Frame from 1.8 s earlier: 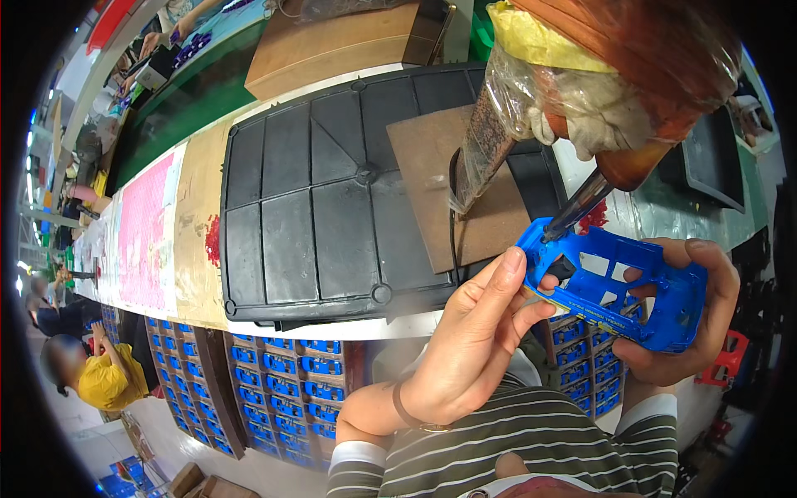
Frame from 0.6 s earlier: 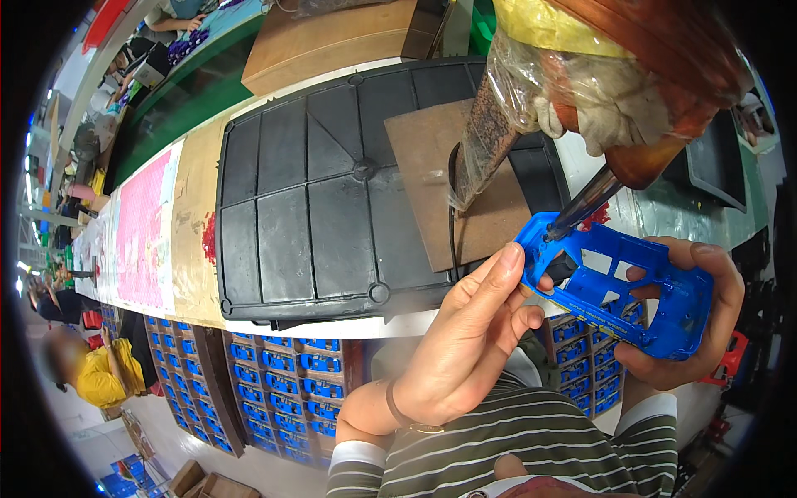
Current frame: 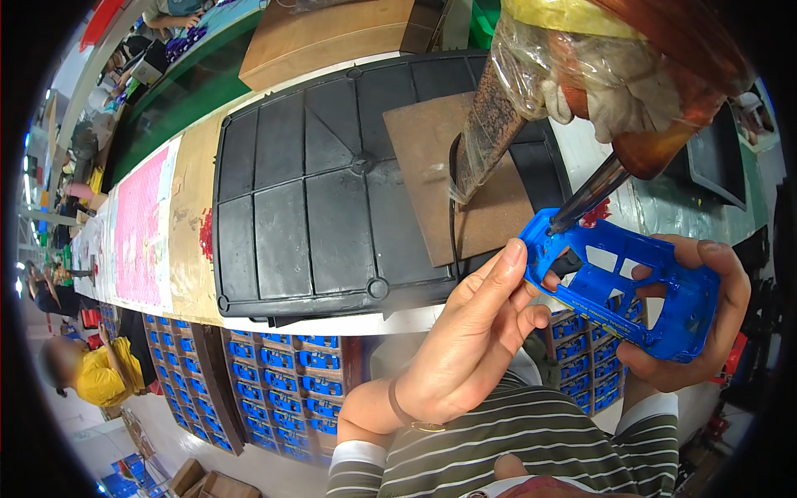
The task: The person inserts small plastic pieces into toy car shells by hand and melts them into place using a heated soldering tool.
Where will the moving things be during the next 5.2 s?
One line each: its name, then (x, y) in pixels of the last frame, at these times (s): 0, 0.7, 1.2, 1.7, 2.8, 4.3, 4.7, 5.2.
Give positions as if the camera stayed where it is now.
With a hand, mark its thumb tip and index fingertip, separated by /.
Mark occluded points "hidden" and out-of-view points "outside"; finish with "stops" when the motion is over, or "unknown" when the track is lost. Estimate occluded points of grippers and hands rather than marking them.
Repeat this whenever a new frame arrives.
blue toy car shell: (620, 283) (619, 282) (622, 282) (620, 279) (583, 361) (519, 343) (515, 361) (513, 366)
right hand: (606, 367)/(705, 247) (602, 378)/(704, 249) (603, 374)/(703, 251) (607, 371)/(704, 247) (590, 402)/(642, 364) (535, 374)/(513, 320) (525, 409)/(520, 325) (528, 404)/(517, 331)

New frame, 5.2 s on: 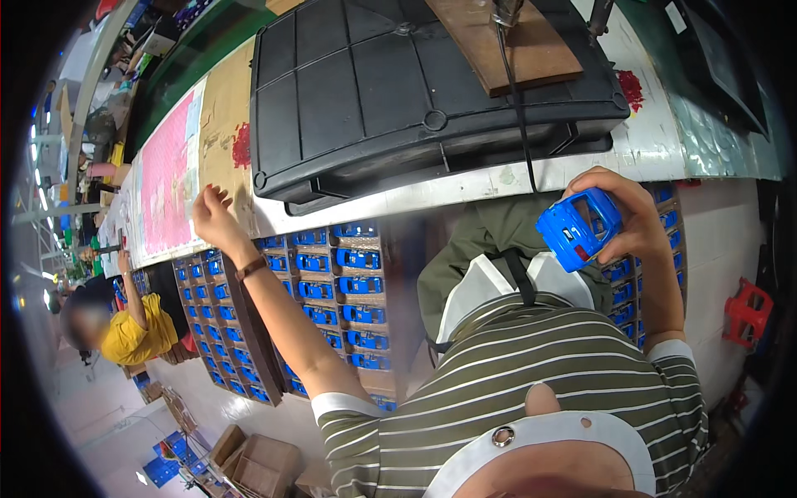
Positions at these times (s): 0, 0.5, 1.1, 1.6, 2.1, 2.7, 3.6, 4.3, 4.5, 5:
blue toy car shell: (579, 229) (573, 226) (601, 237) (575, 258) (543, 278) (555, 286) (580, 296) (617, 220) (651, 172) (655, 101)
small red plastic piece: hidden (354, 224) (323, 236) (402, 263) (481, 288) (515, 297) (556, 307) hidden hidden hidden
left hand: (207, 190)/(211, 185) (330, 221)/(348, 218) (309, 237)/(320, 230) (361, 281)/(369, 270) (464, 280)/(478, 278) (504, 297)/(507, 284) (549, 311)/(549, 286) (573, 201)/(559, 154) (595, 142)/(577, 112) (587, 86)/(593, 74)
right hand: (600, 277)/(578, 188) (591, 277)/(565, 187) (614, 281)/(586, 191) (583, 298)/(564, 214) (566, 313)/(538, 237) (577, 320)/(544, 249) (600, 322)/(542, 268) (691, 242)/(611, 171) (648, 265)/(692, 143) (649, 152)/(686, 51)

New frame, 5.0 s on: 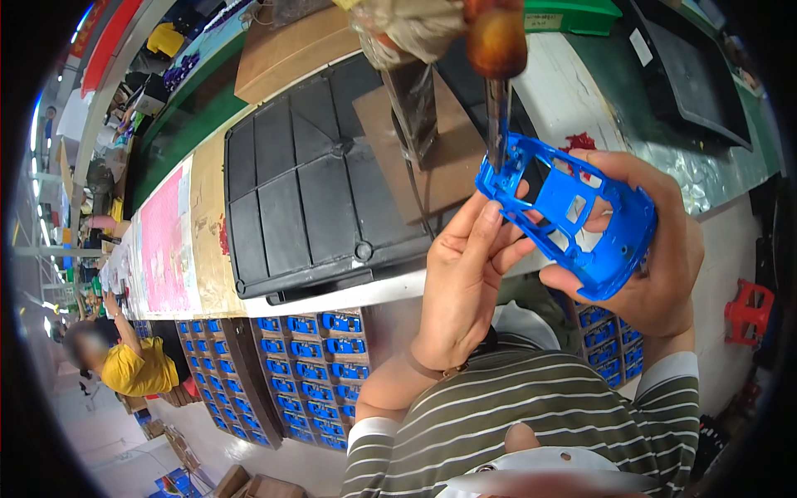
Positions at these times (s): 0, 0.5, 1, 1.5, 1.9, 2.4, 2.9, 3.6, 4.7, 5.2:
left hand: (495, 206)/(513, 179) (487, 202)/(511, 183) (482, 204)/(507, 184) (479, 203)/(508, 185) (481, 205)/(507, 186) (484, 202)/(511, 185) (482, 203)/(512, 185) (481, 203)/(507, 182) (475, 196)/(504, 176) (487, 197)/(517, 183)
right hand: (547, 277)/(603, 161) (535, 287)/(587, 144) (532, 285)/(589, 146) (528, 292)/(585, 155) (523, 297)/(584, 152) (536, 292)/(587, 146) (539, 295)/(587, 148) (535, 293)/(590, 145) (526, 290)/(588, 134) (528, 297)/(586, 164)

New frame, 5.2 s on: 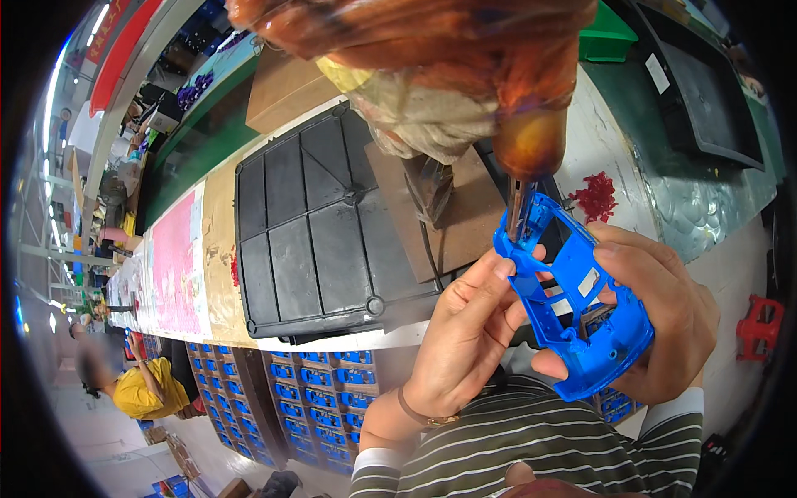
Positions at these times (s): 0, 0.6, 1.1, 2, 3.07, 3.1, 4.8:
blue toy car shell: (574, 291) (577, 297) (579, 302) (608, 312) (363, 469) (363, 468) hidden
left hand: (504, 262)/(535, 243) (499, 264)/(529, 240) (497, 265)/(528, 241) (502, 270)/(554, 263) (374, 466)/(364, 475) (374, 465)/(364, 475) unknown
right hand: (538, 373)/(612, 250) (538, 385)/(619, 253) (526, 386)/(621, 255) (586, 378)/(649, 277) (457, 432)/(429, 393) (459, 432)/(432, 393) (492, 402)/(480, 383)

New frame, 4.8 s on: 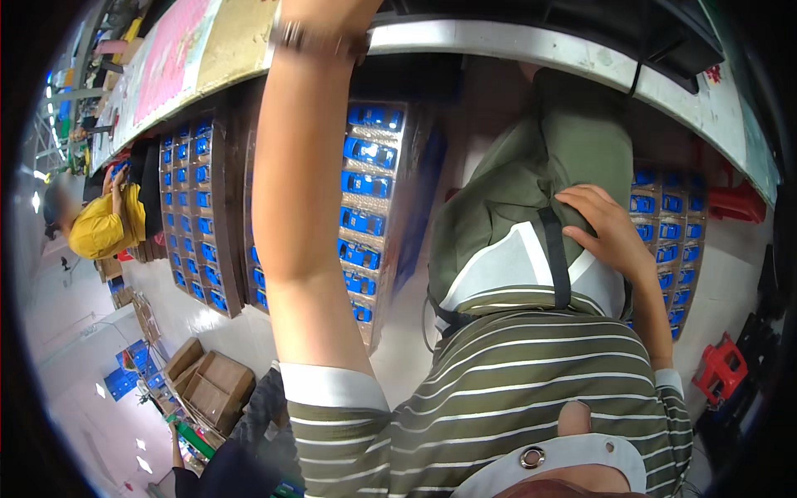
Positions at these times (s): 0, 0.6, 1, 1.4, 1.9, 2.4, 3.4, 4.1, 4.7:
red plastic stool: (469, 239) (469, 239) (469, 239) (469, 239) (469, 239) (469, 239) (455, 265) (450, 281) (463, 340)
right hand: (568, 236)/(562, 201) (560, 235)/(549, 201) (568, 268)/(542, 243) (584, 260)/(561, 237) (587, 206)/(582, 184) (620, 179)/(609, 160) (568, 275)/(574, 268) (561, 259)/(569, 254) (641, 267)/(641, 247)

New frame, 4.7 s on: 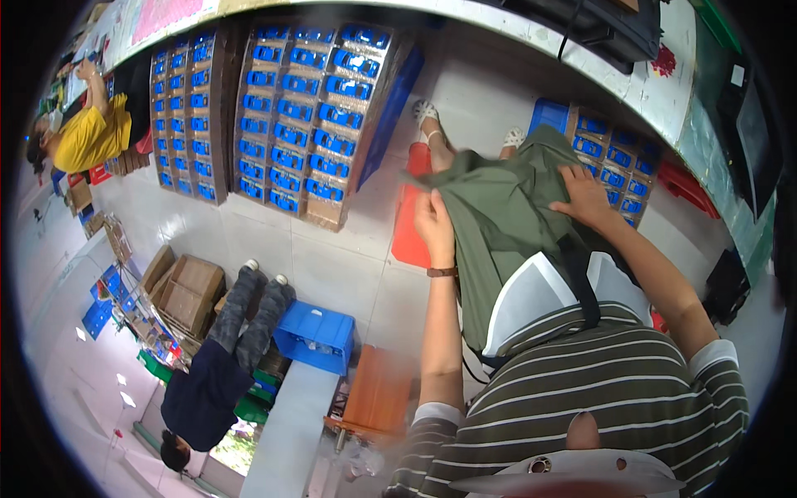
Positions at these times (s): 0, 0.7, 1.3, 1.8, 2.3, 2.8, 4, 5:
red plastic stool: (412, 214) (412, 214) (412, 214) (412, 214) (412, 214) (412, 214) (447, 232) (409, 150)
left hand: (437, 192)/(441, 203) (465, 233)/(465, 237) (486, 216)/(480, 215) (467, 190)/(463, 182) (460, 181)/(458, 176) (455, 201)/(455, 195) (476, 209)/(473, 209) (450, 97)/(448, 90)
right hand: (560, 182)/(561, 168) (529, 212)/(533, 208) (500, 188)/(495, 184) (491, 94)/(489, 93) (458, 67)/(455, 62) (423, 54)/(422, 51) (546, 130)/(548, 136) (552, 140)/(551, 142)

